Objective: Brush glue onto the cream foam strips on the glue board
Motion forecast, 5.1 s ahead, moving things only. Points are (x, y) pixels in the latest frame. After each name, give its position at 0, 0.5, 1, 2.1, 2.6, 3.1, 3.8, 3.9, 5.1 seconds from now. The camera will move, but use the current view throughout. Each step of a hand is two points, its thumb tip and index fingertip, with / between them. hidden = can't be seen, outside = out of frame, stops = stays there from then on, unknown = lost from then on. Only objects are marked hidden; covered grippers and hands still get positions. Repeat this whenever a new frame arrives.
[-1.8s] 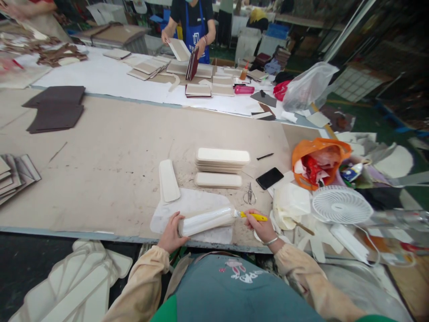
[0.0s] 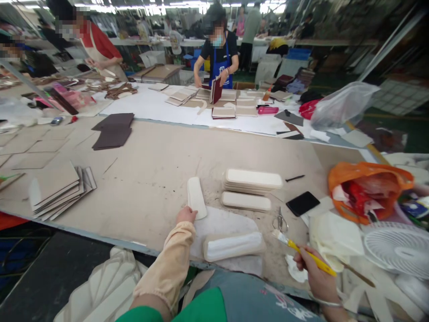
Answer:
yellow-handled glue brush: (305, 254) (317, 254) (300, 264) (273, 239) (273, 237) (270, 236) (274, 239) (278, 239) (320, 254)
cream foam strip: (196, 197) (202, 215) (257, 281) (235, 245) (234, 244) (235, 244) (236, 247) (238, 247) (263, 258)
left hand: (197, 211)/(193, 213) (193, 217)/(192, 215) (229, 271)/(223, 267) (210, 248)/(202, 239) (211, 247)/(203, 242) (211, 246)/(206, 237) (212, 248)/(205, 240) (214, 250)/(207, 242) (229, 261)/(227, 255)
right hand: (300, 249)/(297, 247) (309, 252)/(305, 246) (295, 273)/(297, 264) (264, 241)/(269, 241) (264, 241)/(269, 237) (264, 241)/(268, 236) (265, 243)/(271, 239) (268, 242)/(275, 239) (306, 257)/(314, 248)

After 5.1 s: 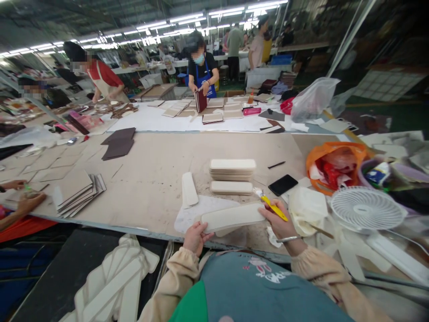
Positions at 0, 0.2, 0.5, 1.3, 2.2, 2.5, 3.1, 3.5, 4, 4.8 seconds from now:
yellow-handled glue brush: (273, 207) (279, 208) (287, 210) (278, 200) (256, 179) (256, 180) (275, 200) (278, 211) (259, 216) (246, 215)
cream foam strip: (232, 216) (236, 217) (240, 220) (238, 210) (229, 185) stops
beige backing strip: hidden hidden (228, 233) (228, 233) (228, 233) (228, 233) (228, 226) (226, 223) (222, 224) (220, 226)
left hand: (208, 223)/(208, 221) (211, 224)/(211, 221) (217, 228)/(216, 223) (216, 212)/(214, 211) (212, 184)/(211, 185) (213, 184)/(210, 183) (230, 230)/(226, 209) (224, 227)/(226, 211) (208, 222)/(199, 210) (200, 237)/(198, 212)
right hand: (262, 210)/(270, 205) (267, 211)/(276, 206) (277, 213)/(286, 210) (267, 202)/(275, 200) (247, 179)/(254, 179) (248, 180)/(253, 179) (265, 201)/(271, 200) (269, 212)/(274, 211) (254, 219)/(256, 215) (243, 223)/(244, 217)

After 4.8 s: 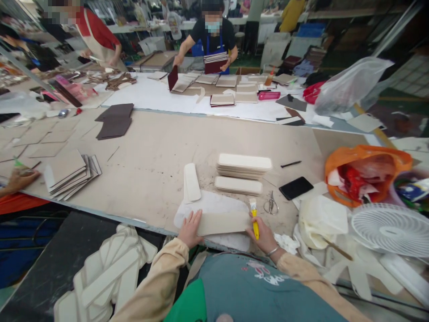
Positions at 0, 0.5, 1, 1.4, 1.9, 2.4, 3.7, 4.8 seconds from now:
yellow-handled glue brush: (255, 221) (241, 221) (214, 222) (226, 220) (261, 224) (223, 227) (266, 230) (281, 226)
left hand: (201, 239)/(201, 212) (202, 235)/(199, 210) (202, 234)/(202, 212) (201, 233)/(202, 213) (202, 232)/(202, 213) (201, 234)/(202, 213) (202, 231)/(203, 214) (193, 197)/(186, 194)
right hand: (250, 230)/(251, 223) (238, 226)/(237, 225) (212, 226)/(210, 227) (224, 224)/(221, 225) (258, 225)/(254, 224) (222, 231)/(218, 231) (264, 233)/(259, 233) (275, 228)/(276, 225)

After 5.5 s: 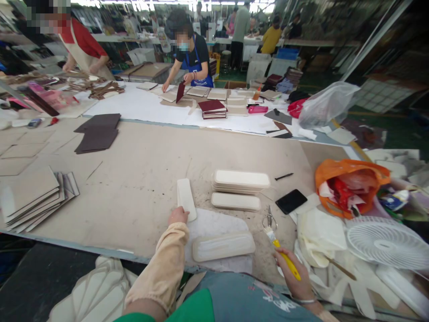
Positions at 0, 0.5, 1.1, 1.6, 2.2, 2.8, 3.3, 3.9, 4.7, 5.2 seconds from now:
yellow-handled glue brush: (282, 253) (291, 252) (282, 268) (263, 246) (261, 244) (262, 240) (262, 240) (264, 242) (328, 240) (360, 252)
cream foam strip: (186, 199) (198, 226) (241, 277) (226, 247) (223, 247) (224, 246) (224, 245) (224, 247) (270, 256) (293, 274)
left hand: (188, 212)/(185, 214) (188, 232)/(184, 231) (215, 284)/(211, 277) (199, 251)/(193, 245) (199, 249)/(195, 243) (199, 249)/(198, 239) (199, 248)/(199, 239) (199, 249)/(199, 239) (261, 259)/(253, 258) (293, 275)/(278, 268)
right hand: (278, 257)/(277, 252) (286, 254)/(284, 251) (277, 276)/(284, 276) (255, 249)/(260, 250) (252, 245)/(257, 247) (254, 244)/(257, 241) (254, 245)/(258, 241) (255, 246)/(259, 243) (309, 248)/(322, 245) (337, 253)/(355, 256)

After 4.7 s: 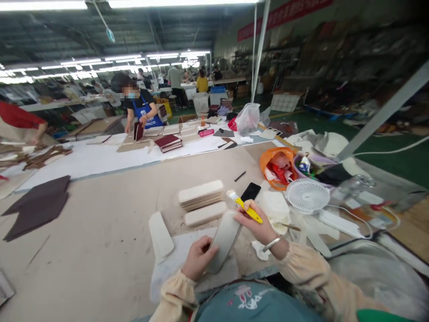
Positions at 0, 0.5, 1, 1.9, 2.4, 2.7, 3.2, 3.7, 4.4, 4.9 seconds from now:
yellow-handled glue brush: (246, 207) (264, 206) (273, 205) (264, 203) (253, 205) (247, 205) (240, 205) (238, 206) (230, 202) (236, 203)
cream foam strip: (224, 240) (244, 246) (253, 245) (244, 239) (230, 239) (219, 232) (215, 230) (211, 229) (205, 210) (206, 209)
left hand: (219, 246)/(216, 250) (239, 245)/(233, 247) unknown
right hand: (237, 218)/(246, 212) (254, 213)/(263, 210) (264, 211)/(271, 208) (255, 207)/(261, 204) (244, 208)/(250, 208) unknown

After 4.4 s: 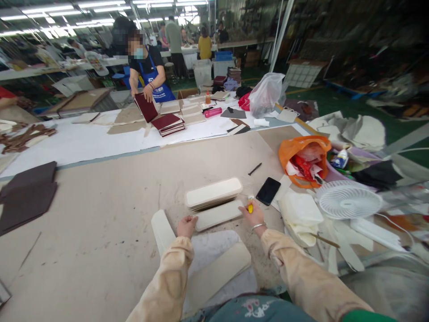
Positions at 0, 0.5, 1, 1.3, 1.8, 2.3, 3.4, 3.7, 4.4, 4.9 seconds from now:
yellow-handled glue brush: (250, 206) (258, 209) (248, 262) (217, 284) (215, 282) (256, 259) (233, 277) (256, 263) (215, 297) (249, 274)
left hand: (197, 216)/(195, 222) (193, 222)/(189, 219) (205, 315)/(191, 275) (201, 312)/(191, 277) (200, 309)/(191, 280) (199, 306)/(192, 279) stops
right hand: (240, 207)/(247, 207) (249, 212)/(253, 211) (250, 267)/(245, 265) (217, 290)/(214, 290) (218, 285)/(214, 287) (253, 261)/(249, 260) (233, 282)/(227, 283) (255, 268)/(250, 266) (215, 303)/(209, 306) (250, 279)/(243, 279)

